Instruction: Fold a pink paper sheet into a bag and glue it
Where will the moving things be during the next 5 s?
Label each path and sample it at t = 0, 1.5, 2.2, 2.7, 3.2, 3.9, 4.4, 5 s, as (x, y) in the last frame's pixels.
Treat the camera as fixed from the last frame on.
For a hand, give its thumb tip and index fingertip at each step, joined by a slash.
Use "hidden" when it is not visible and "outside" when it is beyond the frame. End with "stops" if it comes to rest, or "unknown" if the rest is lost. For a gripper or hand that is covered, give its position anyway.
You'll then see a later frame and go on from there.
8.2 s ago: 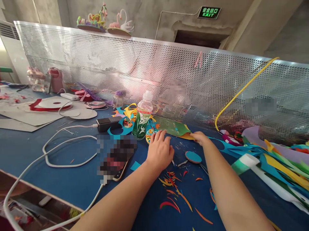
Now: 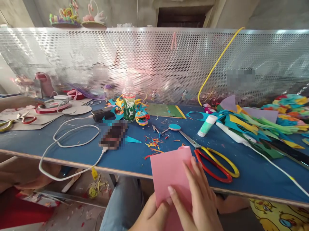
pink paper sheet: (173, 180) (174, 188) (166, 166) (157, 162) (158, 163) (159, 165) (161, 164) (162, 164)
left hand: (173, 198)/(183, 193) (154, 180)/(158, 172) (146, 167)/(148, 159) (156, 180)/(154, 167) (163, 180)/(169, 179) (146, 150)/(146, 137) (139, 151)/(136, 136) (135, 150)/(135, 153)
right hand: (174, 188)/(185, 162) (189, 173)/(191, 157) (149, 148)/(142, 137) (163, 152)/(155, 146) (163, 155)/(156, 147) (167, 155)/(163, 148) (182, 145)/(181, 146) (184, 145)/(182, 145)

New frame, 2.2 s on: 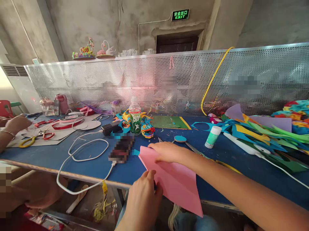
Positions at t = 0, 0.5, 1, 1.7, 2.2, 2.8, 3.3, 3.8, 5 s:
pink paper sheet: (175, 180) (165, 176) (166, 176) (168, 179) (169, 177) (170, 177) (172, 177) (180, 182) (176, 162)
left hand: (155, 180)/(156, 172) (166, 193)/(163, 180) (171, 192)/(178, 192) (154, 163)/(154, 149) (148, 163)/(144, 149) (143, 163)/(144, 165) (156, 203)/(162, 187) (175, 205)/(165, 203) (142, 148)/(141, 147)
right hand: (157, 160)/(149, 149) (171, 164)/(163, 158) (171, 168)/(163, 160) (175, 167)/(170, 161) (190, 158)/(188, 158) (192, 158)/(189, 157) (200, 158)/(196, 156) unknown

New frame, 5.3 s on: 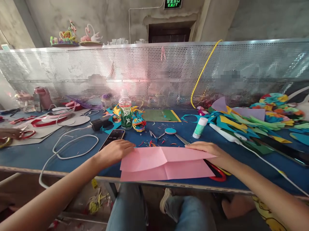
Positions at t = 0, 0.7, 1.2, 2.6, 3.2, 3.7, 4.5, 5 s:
pink paper sheet: (165, 163) (168, 165) (169, 161) (169, 162) (168, 162) (169, 163) (167, 166) (167, 181)
left hand: (130, 151)/(136, 152) (155, 169)/(149, 163) (173, 182)/(178, 165) (173, 183)/(179, 165) (173, 184)/(179, 166) (172, 187)/(176, 166) (122, 181)/(132, 174) (123, 171)/(130, 174)
right hand: (196, 152)/(185, 148) (203, 151)/(187, 149) (204, 150)/(188, 144) (204, 150)/(189, 144) (203, 149)/(190, 144) (191, 180)/(180, 170) (170, 182)/(171, 184) (186, 175)/(186, 174)

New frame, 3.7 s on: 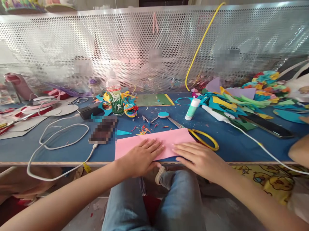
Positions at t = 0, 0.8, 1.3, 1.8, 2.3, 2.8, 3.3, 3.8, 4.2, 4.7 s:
pink paper sheet: (158, 145) (156, 148) (153, 163) (172, 183) (145, 141) (145, 144) (146, 142) (149, 139) stops
left hand: (161, 166)/(165, 147) (113, 166)/(123, 159) (107, 158)/(116, 159) (100, 165)/(110, 171) (111, 149)/(118, 141) (113, 144)/(117, 145) (121, 152)/(122, 146) (124, 146)/(126, 143) (121, 159)/(127, 145) (117, 159)/(129, 143)
right hand: (178, 158)/(169, 151) (159, 162)/(160, 163) (171, 155)/(173, 154) (172, 152)/(175, 154) (142, 130)/(142, 132) (143, 134)/(145, 133) (143, 133)/(145, 134) (145, 131)/(148, 132) (130, 147)/(132, 148) (153, 152)/(152, 155)

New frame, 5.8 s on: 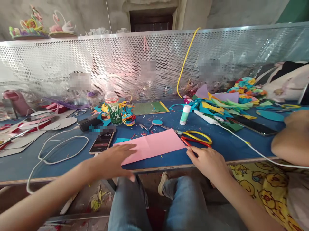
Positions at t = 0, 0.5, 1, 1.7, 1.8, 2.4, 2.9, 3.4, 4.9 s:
pink paper sheet: (150, 146) (144, 154) (149, 147) (148, 151) (149, 143) (152, 167) (153, 146) (148, 141) (151, 159)
left hand: (132, 178)/(138, 150) (136, 171)/(143, 167) (121, 159)/(133, 148) (122, 163)/(137, 155) (121, 154)/(135, 147) (115, 179)/(135, 170) (118, 154)/(133, 146) (123, 151)/(135, 144) (139, 175)/(143, 161)
right hand: (191, 148)/(190, 151) (184, 167)/(182, 156) (200, 156)/(182, 147) (187, 151)/(172, 150) (184, 143)/(171, 143) (202, 170)/(182, 166) (193, 146)/(178, 144) (180, 138)/(169, 138) (168, 175)/(160, 162)

